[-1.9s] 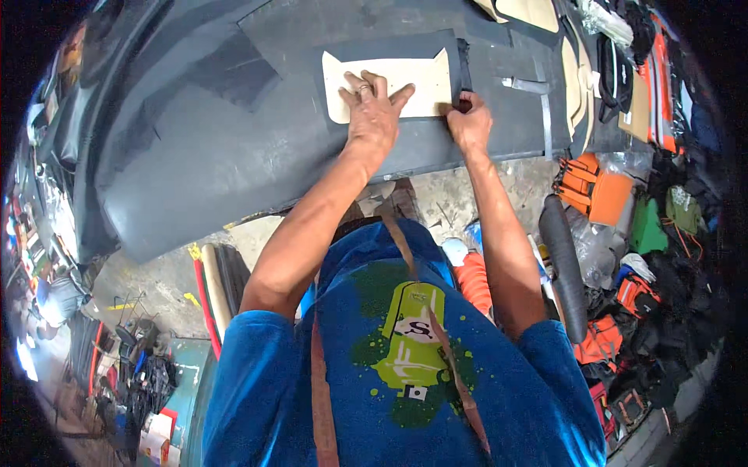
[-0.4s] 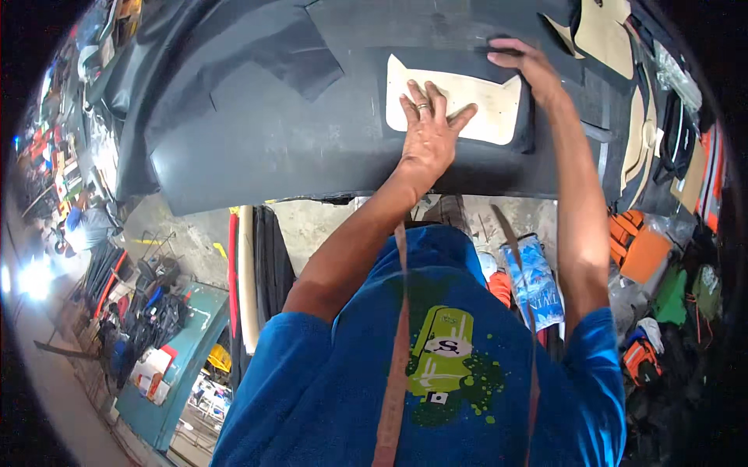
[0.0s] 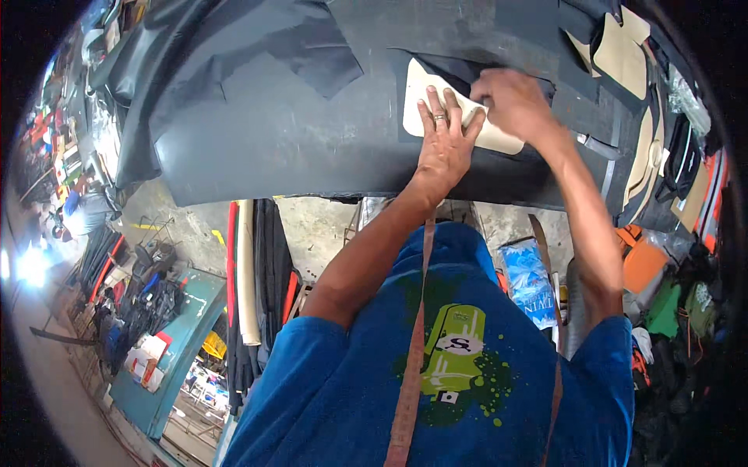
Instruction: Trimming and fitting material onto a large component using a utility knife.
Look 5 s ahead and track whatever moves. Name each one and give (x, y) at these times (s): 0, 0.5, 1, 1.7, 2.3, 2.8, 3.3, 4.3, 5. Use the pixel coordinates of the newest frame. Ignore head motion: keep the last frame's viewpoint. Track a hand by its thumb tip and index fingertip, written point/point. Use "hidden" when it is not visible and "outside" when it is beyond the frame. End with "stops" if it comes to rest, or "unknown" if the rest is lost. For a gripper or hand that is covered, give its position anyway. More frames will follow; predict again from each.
small dark fabric piece: (458, 70) (483, 76) (497, 119) (532, 209) (524, 155) (537, 109) (551, 105) (489, 117) (489, 117)
large dark folded fabric sheet: (193, 64) (193, 64) (193, 64) (193, 64) (193, 64) (193, 64) (193, 64) (198, 31) (224, 77)
left hand: (465, 136)/(478, 109) (465, 136)/(476, 110) (462, 125)/(476, 105) (423, 113)/(438, 89) (427, 117)/(438, 95) (423, 108)/(438, 91) (445, 112)/(467, 86) (483, 117)/(487, 89) (489, 120)/(475, 97)
right hand: (495, 104)/(480, 98) (537, 100)/(536, 88) (519, 139)/(525, 132) (517, 134)/(533, 125) (518, 138)/(525, 134) (547, 156)/(561, 145) (521, 140)/(525, 115) outside (266, 22)/(262, 4)

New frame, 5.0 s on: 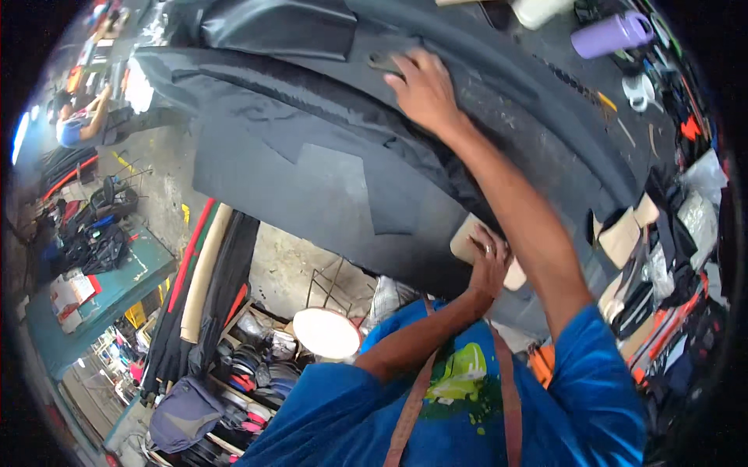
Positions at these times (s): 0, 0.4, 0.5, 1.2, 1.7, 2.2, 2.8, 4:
flat metal weight with a hole: (394, 65) hidden hidden hidden (507, 250) (501, 253) (499, 243) (500, 251)
silver utility knife: (569, 295) (569, 295) (569, 295) (569, 295) (569, 295) (569, 295) (581, 297) (535, 264)
large dark folded fabric sheet: (321, 105) (321, 105) (409, 155) (435, 189) stops
left hand: (504, 254)/(502, 232) (501, 253)/(504, 235) (496, 251)/(499, 233) (489, 254)/(495, 227) (489, 261)/(497, 227) (486, 258)/(500, 223) (484, 249)/(496, 214) (521, 249)/(541, 231)
right hand: (391, 82)/(397, 61) (449, 92)/(463, 86) (479, 145)/(487, 137) (533, 167)/(539, 165) (501, 255)/(513, 242) (540, 273)/(554, 256) (569, 300)/(568, 294) (523, 268)/(525, 269)

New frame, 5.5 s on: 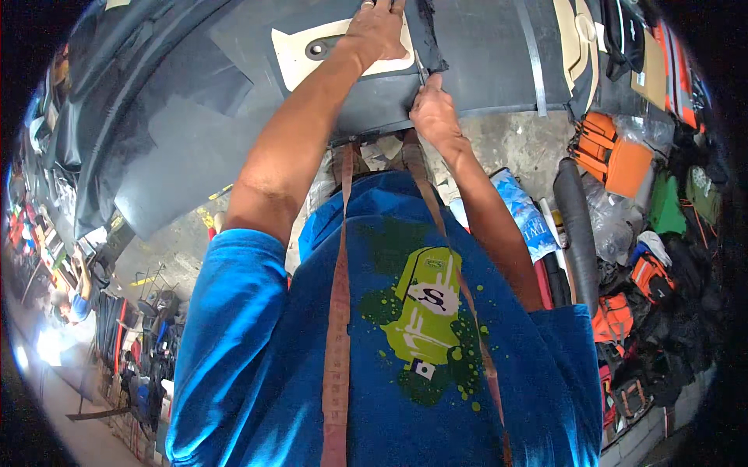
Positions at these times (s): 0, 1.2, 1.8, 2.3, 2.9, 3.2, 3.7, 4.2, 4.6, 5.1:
silver utility knife: (422, 71) (301, 66) (300, 57) (301, 67) (311, 81) (308, 101) (329, 153) (440, 142) (472, 120) (482, 90)
left hand: (405, 47)/outside (282, 29)/(303, 26) (285, 38)/(301, 29) (292, 33)/(305, 35) (281, 61)/(291, 59) (280, 60)/(289, 60) (285, 58)/(303, 50) (332, 68)/(347, 54) (385, 138)/(391, 120) (404, 123)/(407, 107)
right hand: (420, 98)/(428, 91) (307, 81)/(315, 78) (307, 73)/(318, 70) (307, 90)/(320, 88) (318, 103)/(329, 101) (314, 122)/(322, 119) (333, 163)/(341, 161) (439, 156)/(444, 156) (480, 134)/(480, 129) (492, 106)/(492, 99)

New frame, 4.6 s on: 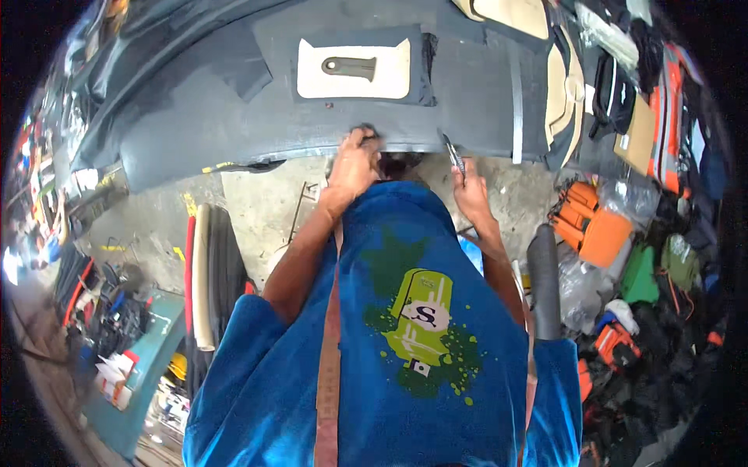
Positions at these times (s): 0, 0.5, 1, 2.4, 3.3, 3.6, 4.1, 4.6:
silver utility knife: (453, 154) (467, 128) (370, 39) (329, 48) (362, 46) (372, 45) (391, 48) (404, 50)
left hand: (372, 155)/(381, 140) (391, 145)/(397, 131) (364, 66)/(322, 63) (365, 71)/(330, 62) (368, 66)/(330, 61) (357, 60)/(325, 55) (375, 61)/(331, 55) (386, 62)/(350, 61)
right hand: (458, 168)/(460, 165) (473, 144)/(475, 139) (388, 48)/(388, 41) (352, 52)/(348, 42) (380, 47)/(380, 41) (397, 46)/(394, 42) (413, 50)/(412, 46) (426, 51)/(427, 48)

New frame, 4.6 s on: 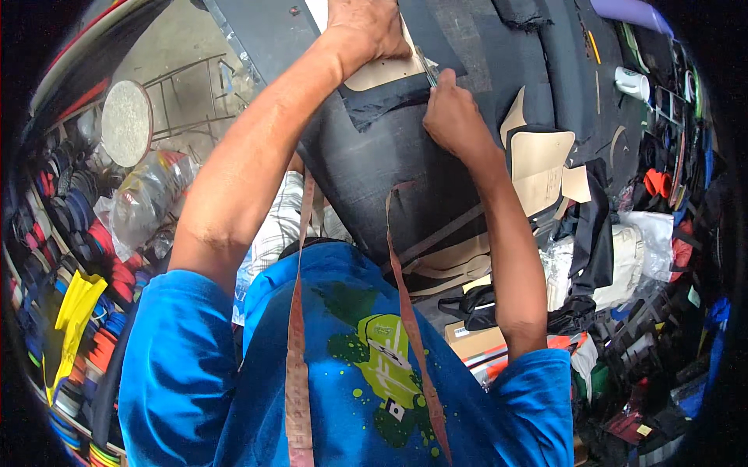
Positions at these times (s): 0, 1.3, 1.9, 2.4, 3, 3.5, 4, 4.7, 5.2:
silver utility knife: (429, 71) (432, 74) (435, 75) (449, 67) (448, 66) (459, 76) (483, 92) (442, 13) (444, 126)
left hand: (402, 55)/(387, 16) (408, 37)/outside (390, 71)/(416, 57) (397, 78)/(427, 60) (410, 77)/(433, 59) (405, 76)/(432, 65) (400, 79)/(429, 63) outside (380, 40)/(402, 37)
right hand: (440, 97)/(444, 97) (446, 100)/(452, 100) (449, 101)/(454, 99) (477, 86)/(474, 75) (478, 88)/(471, 75) (489, 98)/(482, 84) (502, 114)/(499, 107) (419, 18)/(423, 33) (420, 131)/(417, 140)

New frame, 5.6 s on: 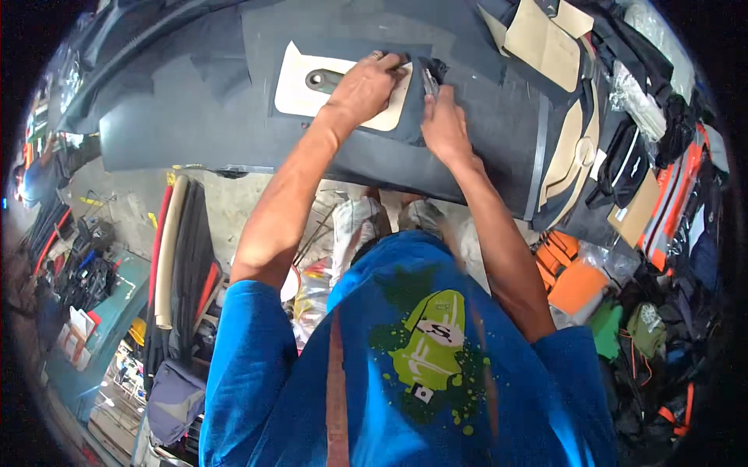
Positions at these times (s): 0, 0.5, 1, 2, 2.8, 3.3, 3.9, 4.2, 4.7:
silver utility knife: (430, 82) (421, 77) (420, 79) (418, 98) (447, 117) (305, 99) (301, 81) (304, 66) (303, 66)
narrow frayed dark fabric strip: hidden hidden hidden (433, 83) (459, 89) (451, 87) stops
left hand: (393, 79)/(400, 73) (387, 82)/(399, 71) (388, 85)/(406, 67) (398, 86)/(408, 71) (392, 78)/(401, 64) (288, 42)/(310, 43) (307, 34)/(318, 50) (307, 35)/(317, 53) (313, 32)/(319, 43)
right hand: (429, 98)/(436, 98) (423, 99)/(427, 97) (415, 101)/(429, 98) (408, 122)/(424, 119) (437, 134)/(441, 133) (300, 116)/(310, 115) (289, 94)/(298, 96) (286, 86)/(295, 87) (287, 82)/(293, 87)

